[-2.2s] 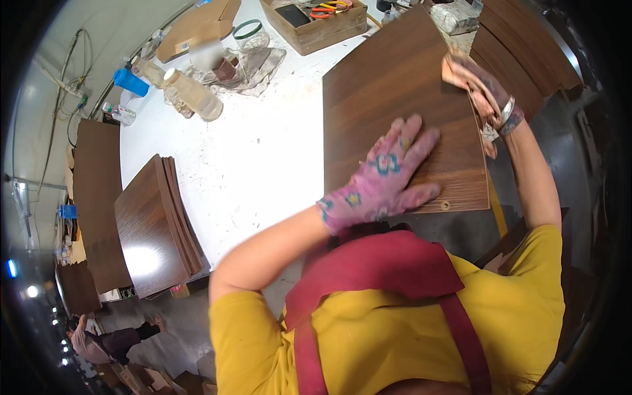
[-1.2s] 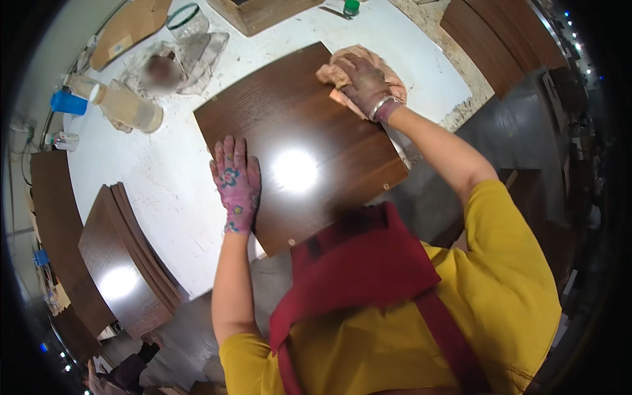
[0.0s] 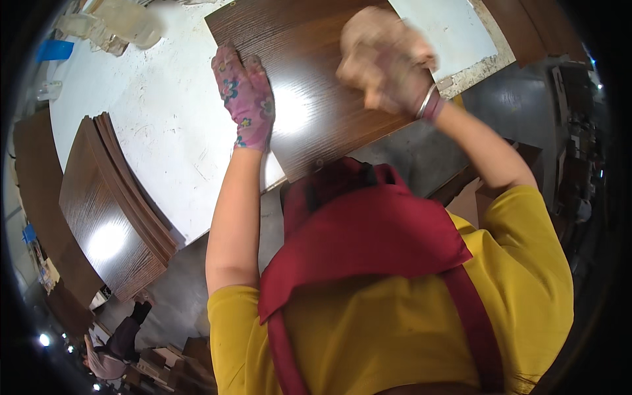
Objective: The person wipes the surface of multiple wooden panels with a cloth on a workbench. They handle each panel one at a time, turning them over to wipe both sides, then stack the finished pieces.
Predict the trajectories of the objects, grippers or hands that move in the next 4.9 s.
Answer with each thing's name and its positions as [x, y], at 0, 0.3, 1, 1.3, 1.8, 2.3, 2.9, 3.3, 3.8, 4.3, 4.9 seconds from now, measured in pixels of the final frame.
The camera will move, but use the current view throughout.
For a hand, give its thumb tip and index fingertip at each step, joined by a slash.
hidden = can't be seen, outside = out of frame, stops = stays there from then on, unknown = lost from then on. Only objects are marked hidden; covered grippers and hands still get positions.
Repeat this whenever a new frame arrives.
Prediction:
peach cloth rag: [380, 54] [323, 115] [200, 189] [172, 204] [194, 201] [213, 189] [487, 47] [325, 13] [397, 20] [465, 95] [365, 75]
dark brown wooden panel: [107, 212] [107, 212] [116, 201] [116, 202] [129, 205] [139, 220] [273, 96] [302, 103] [314, 82] [310, 75] [295, 68]
left hand: [252, 61]/[233, 45] [246, 61]/[234, 50] [114, 271]/[108, 279] [125, 282]/[121, 287] [134, 294]/[141, 294] [137, 307]/[134, 293] [219, 218]/[217, 195] [261, 196]/[257, 166] [258, 172]/[252, 146] [248, 160]/[248, 137] [252, 149]/[258, 126]
right hand: [369, 84]/[356, 59] [336, 148]/[308, 140] [174, 180]/[191, 184] [141, 215]/[162, 206] [175, 217]/[179, 211] [190, 193]/[183, 193] [477, 23]/[461, 26] [300, 40]/[300, 29] [375, 33]/[366, 21] [450, 91]/[442, 77] [352, 97]/[336, 78]

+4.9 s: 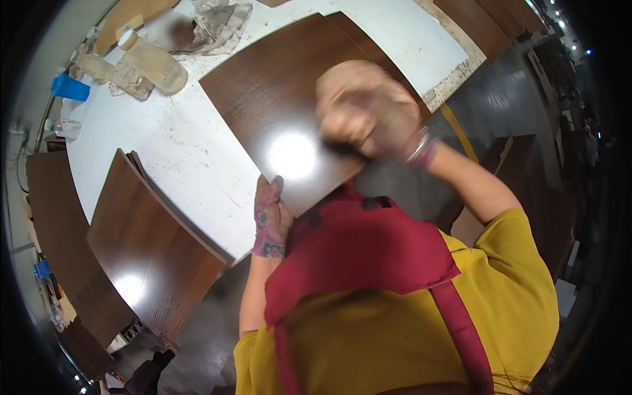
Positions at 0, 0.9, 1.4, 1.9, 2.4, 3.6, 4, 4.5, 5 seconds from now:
peach cloth rag: [360, 104] [255, 109] [222, 105] [363, 11] [450, 62] [355, 18] [411, 68] [386, 64] [308, 133]
dark brown wooden panel: [301, 111] [299, 114] [300, 93] [342, 41] [361, 77] [335, 94] stops
left hand: [276, 180]/[279, 161] [282, 183]/[281, 171] [280, 183]/[281, 170] [272, 88]/[206, 28] [404, 134]/[400, 98] [275, 147]/[262, 125] [276, 141]/[263, 121] [276, 136]/[269, 116] [172, 237]/[152, 227]
right hand: [354, 122]/[339, 110] [267, 134]/[256, 134] [232, 88]/[232, 91] outside [423, 49]/[424, 47] [323, 13]/[330, 21] [390, 78]/[397, 74] [378, 71]/[369, 69] [299, 133]/[276, 125]

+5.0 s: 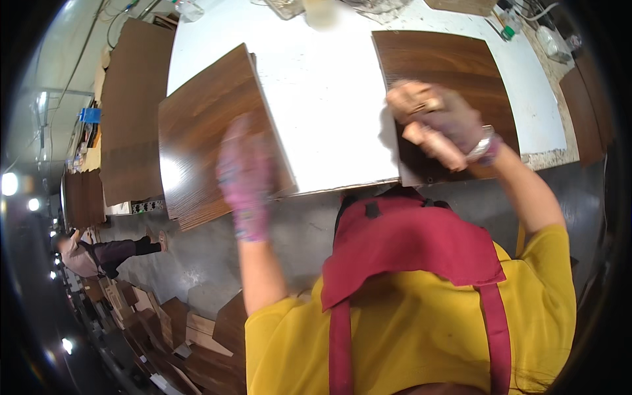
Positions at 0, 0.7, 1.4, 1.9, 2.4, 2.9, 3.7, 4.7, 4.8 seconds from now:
peach cloth rag: [425, 120] [369, 148] [476, 137] [474, 131] [391, 88] [434, 41] [580, 76] [531, 88] [510, 91]
dark brown wooden panel: [219, 138] [254, 146] [429, 108] [420, 108] [425, 104] [422, 102] [554, 110] [465, 99] [464, 100]
left hand: [258, 138]/[244, 120] [187, 240]/[193, 230] [383, 161]/[376, 164] [374, 140]/[367, 130] [379, 151]/[374, 132] [381, 147]/[378, 130] [541, 110]/[538, 45] [453, 178]/[467, 152] [452, 180]/[467, 155]
right hand: [420, 116]/[402, 100] [340, 125]/[341, 134] [455, 132]/[462, 112] [454, 154]/[447, 138] [388, 77]/[387, 74] [414, 35]/[403, 42] [566, 44]/[543, 30] [515, 79]/[515, 76] [492, 90]/[491, 79]

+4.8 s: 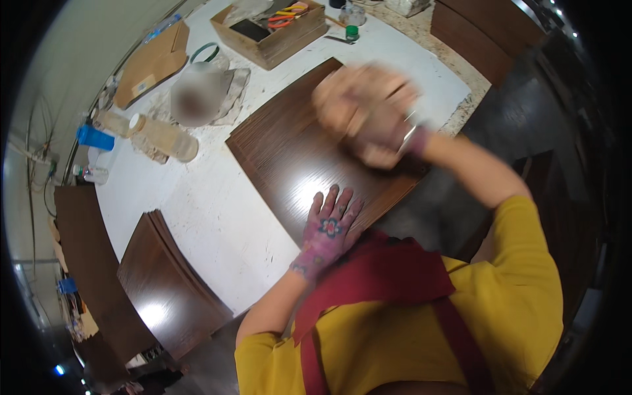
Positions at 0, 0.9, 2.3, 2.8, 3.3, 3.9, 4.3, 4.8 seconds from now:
peach cloth rag: [363, 109] [328, 76] [415, 128] [248, 119] [215, 262] [224, 249] [217, 257] [402, 116]
dark brown wooden panel: [326, 153] [323, 157] [328, 165] [294, 173] stops
dark brown wooden panel: [168, 286] [168, 286] [168, 286] [168, 286] [175, 285] [181, 280] [191, 279] [298, 187]
left hand: [358, 227]/[358, 197] [359, 230]/[358, 200] [290, 205]/[257, 196] [299, 214]/[269, 206] [169, 337]/[162, 343] [180, 344]/[188, 352] [196, 354]/[189, 345] [253, 259]/[253, 242]
right hand: [343, 126]/[340, 112] [310, 90]/[314, 90] [387, 110]/[388, 109] [228, 143]/[222, 138] [203, 263]/[203, 266] [208, 257]/[212, 254] [203, 268]/[203, 258] [371, 87]/[367, 89]

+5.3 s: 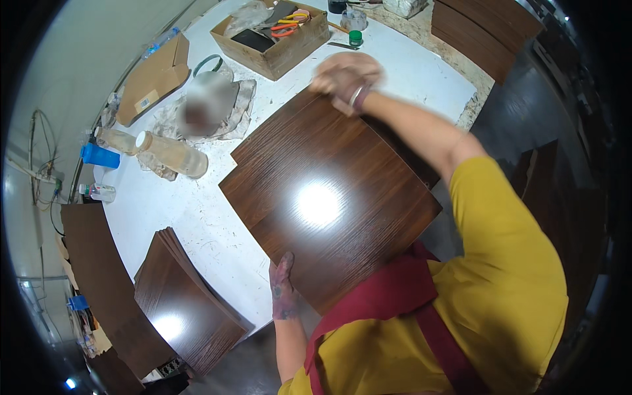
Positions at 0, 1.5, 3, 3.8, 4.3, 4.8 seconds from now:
peach cloth rag: [346, 79] [335, 234] [447, 143] [488, 88] [438, 68] [353, 74]
dark brown wooden panel: [328, 207] [332, 199] [330, 178] [405, 130] [334, 168] [330, 177]
left hand: [290, 257]/[283, 244] [279, 240]/[285, 228] [255, 244]/[258, 228] [357, 197]/[344, 163] [308, 230]/[283, 207] [262, 189]/[240, 184]
right hand: [313, 99]/[319, 107] [343, 225]/[336, 217] [425, 121]/[416, 115] [447, 70]/[455, 72] [411, 56]/[410, 52] [316, 91]/[322, 97]

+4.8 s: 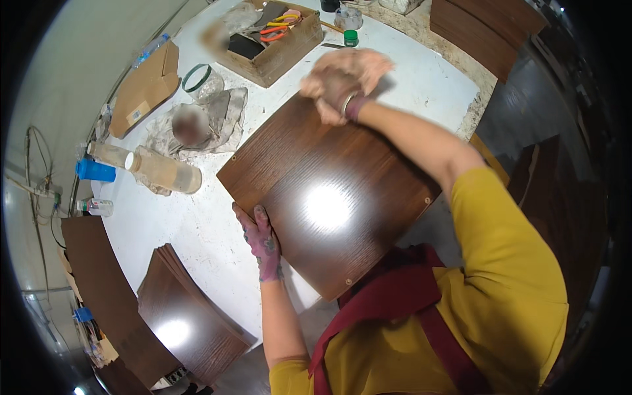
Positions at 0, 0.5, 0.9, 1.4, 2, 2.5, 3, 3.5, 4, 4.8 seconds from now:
peach cloth rag: [346, 81] [294, 121] [328, 111] [325, 256] [447, 175] [481, 165] [269, 309] [263, 310] [303, 315] [350, 191]
dark brown wooden panel: [188, 316] [188, 316] [188, 316] [188, 316] [188, 316] [188, 316] [188, 316] [188, 321] [207, 327] [298, 213]
left hand: [256, 209]/[234, 204] [254, 210]/[234, 205] [250, 210]/[236, 201] [250, 204]/[234, 196] [249, 202]/[234, 193] [246, 203]/[228, 193] [204, 359]/[198, 362] [200, 375]/[200, 369] [218, 389]/[216, 381] [284, 300]/[279, 281]
right hand: [307, 102]/[314, 107] [259, 156]/[266, 153] [299, 135]/[308, 143] [330, 250]/[327, 250] [418, 201]/[412, 191] [485, 137]/[482, 127] [266, 319]/[258, 304] [261, 332]/[254, 326] [296, 318]/[286, 315] [342, 217]/[331, 212]

